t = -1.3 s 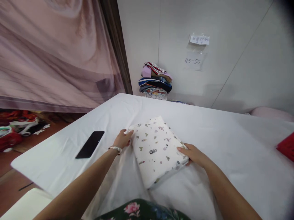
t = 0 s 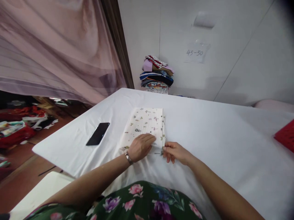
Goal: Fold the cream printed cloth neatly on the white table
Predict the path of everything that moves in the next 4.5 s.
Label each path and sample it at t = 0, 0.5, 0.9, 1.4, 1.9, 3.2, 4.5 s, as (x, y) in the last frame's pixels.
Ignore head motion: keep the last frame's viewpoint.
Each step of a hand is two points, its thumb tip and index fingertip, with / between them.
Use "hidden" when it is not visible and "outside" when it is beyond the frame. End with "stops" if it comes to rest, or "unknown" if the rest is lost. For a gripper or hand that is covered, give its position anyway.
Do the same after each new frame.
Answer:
left hand: (150, 145)/(157, 140) (135, 149)/(145, 139) (123, 146)/(131, 137) (120, 148)/(124, 137) (121, 148)/(126, 137) (154, 139)/(153, 140) (160, 142)/(158, 142)
right hand: (162, 148)/(164, 152) (169, 140)/(169, 142) (158, 140)/(161, 142) (159, 133)/(162, 136) (160, 134)/(160, 136) (162, 118)/(162, 120) (153, 124)/(154, 118)

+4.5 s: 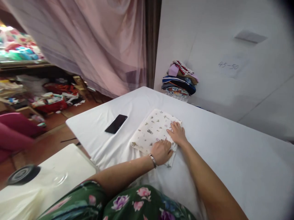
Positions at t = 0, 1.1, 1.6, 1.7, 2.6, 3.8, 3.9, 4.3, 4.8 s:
left hand: (172, 151)/(169, 149) (130, 141)/(132, 138) (145, 140)/(148, 137) (154, 143)/(156, 139) (157, 148)/(159, 146) (155, 144)/(155, 144) (155, 145)/(156, 145) (152, 142)/(152, 145) (152, 141)/(151, 144)
right hand: (168, 130)/(170, 123) (162, 162)/(157, 153) (173, 144)/(172, 146) (172, 141)/(173, 146) (172, 143)/(174, 148) (167, 161)/(168, 165) (166, 157)/(168, 162) (172, 160)/(175, 166) (169, 152)/(173, 158)

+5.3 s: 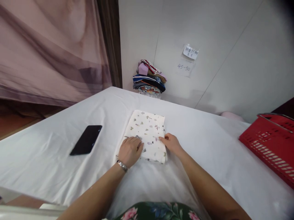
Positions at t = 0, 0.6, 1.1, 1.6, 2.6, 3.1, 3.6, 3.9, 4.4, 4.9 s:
left hand: (142, 143)/(141, 146) (142, 143)/(141, 147) (142, 143)/(141, 147) (142, 143)/(142, 146) (142, 144)/(143, 143) (151, 144)/(151, 141) (164, 147)/(163, 141) (167, 147)/(164, 143) (141, 127)/(137, 121) (143, 120)/(140, 114)
right hand: (161, 138)/(165, 141) (162, 134)/(165, 136) (161, 132)/(164, 134) (162, 130)/(163, 131) (163, 121)/(165, 118) (164, 135)/(164, 136) (163, 136)/(165, 138) (164, 137)/(165, 139) (162, 121)/(166, 118) (162, 122)/(164, 115)

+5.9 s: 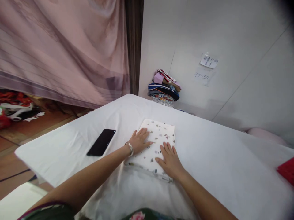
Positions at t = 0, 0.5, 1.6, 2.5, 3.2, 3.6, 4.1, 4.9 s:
cream printed cloth: (154, 147) (154, 147) (170, 162) (186, 162) stops
left hand: (152, 141)/(150, 131) (136, 150)/(133, 141) (154, 196)/(154, 196) (162, 149)/(159, 151) (173, 132)/(169, 127) (173, 131)/(173, 130) (173, 131)/(172, 132) (186, 141)/(187, 135)
right hand: (157, 155)/(160, 143) (169, 166)/(174, 153) (199, 161)/(204, 150) (213, 153)/(222, 149) (212, 150)/(212, 149) (216, 154)/(214, 152) (217, 148)/(216, 148) (213, 149)/(211, 148)

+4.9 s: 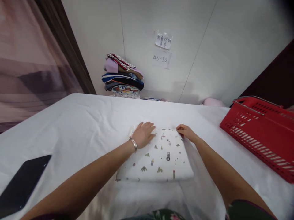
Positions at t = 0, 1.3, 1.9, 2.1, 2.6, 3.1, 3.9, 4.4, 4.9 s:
cream printed cloth: (156, 155) (157, 152) (163, 143) (164, 143) stops
left hand: (153, 133)/(153, 126) (133, 138)/(129, 134) (140, 139)/(138, 140) (143, 139)/(144, 144) (146, 141)/(143, 139) (139, 136)/(137, 133) (143, 132)/(140, 132) (141, 132)/(137, 129) (138, 129)/(136, 129)
right hand: (178, 130)/(177, 130) (181, 141)/(184, 135) (180, 132)/(184, 123) (180, 130)/(181, 125) (141, 137)/(145, 130) (146, 135)/(146, 130) (149, 138)/(148, 136) (147, 138)/(145, 136) (144, 140)/(143, 138)

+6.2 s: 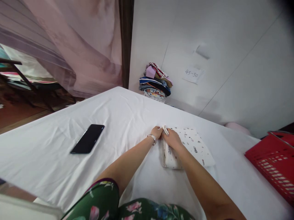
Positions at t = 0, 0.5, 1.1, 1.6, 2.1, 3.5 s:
cream printed cloth: (187, 148) (187, 148) (185, 147) (184, 147) (179, 147) (177, 148)
left hand: (163, 128)/(160, 128) (164, 133)/(160, 127) (165, 127)/(161, 128) (168, 127)/(163, 122) (175, 138)/(173, 133) (169, 126)/(168, 126)
right hand: (164, 134)/(165, 133) (171, 132)/(170, 128) (165, 135)/(165, 132) (171, 142)/(172, 135) (193, 139)/(191, 134) (186, 130)/(185, 125)

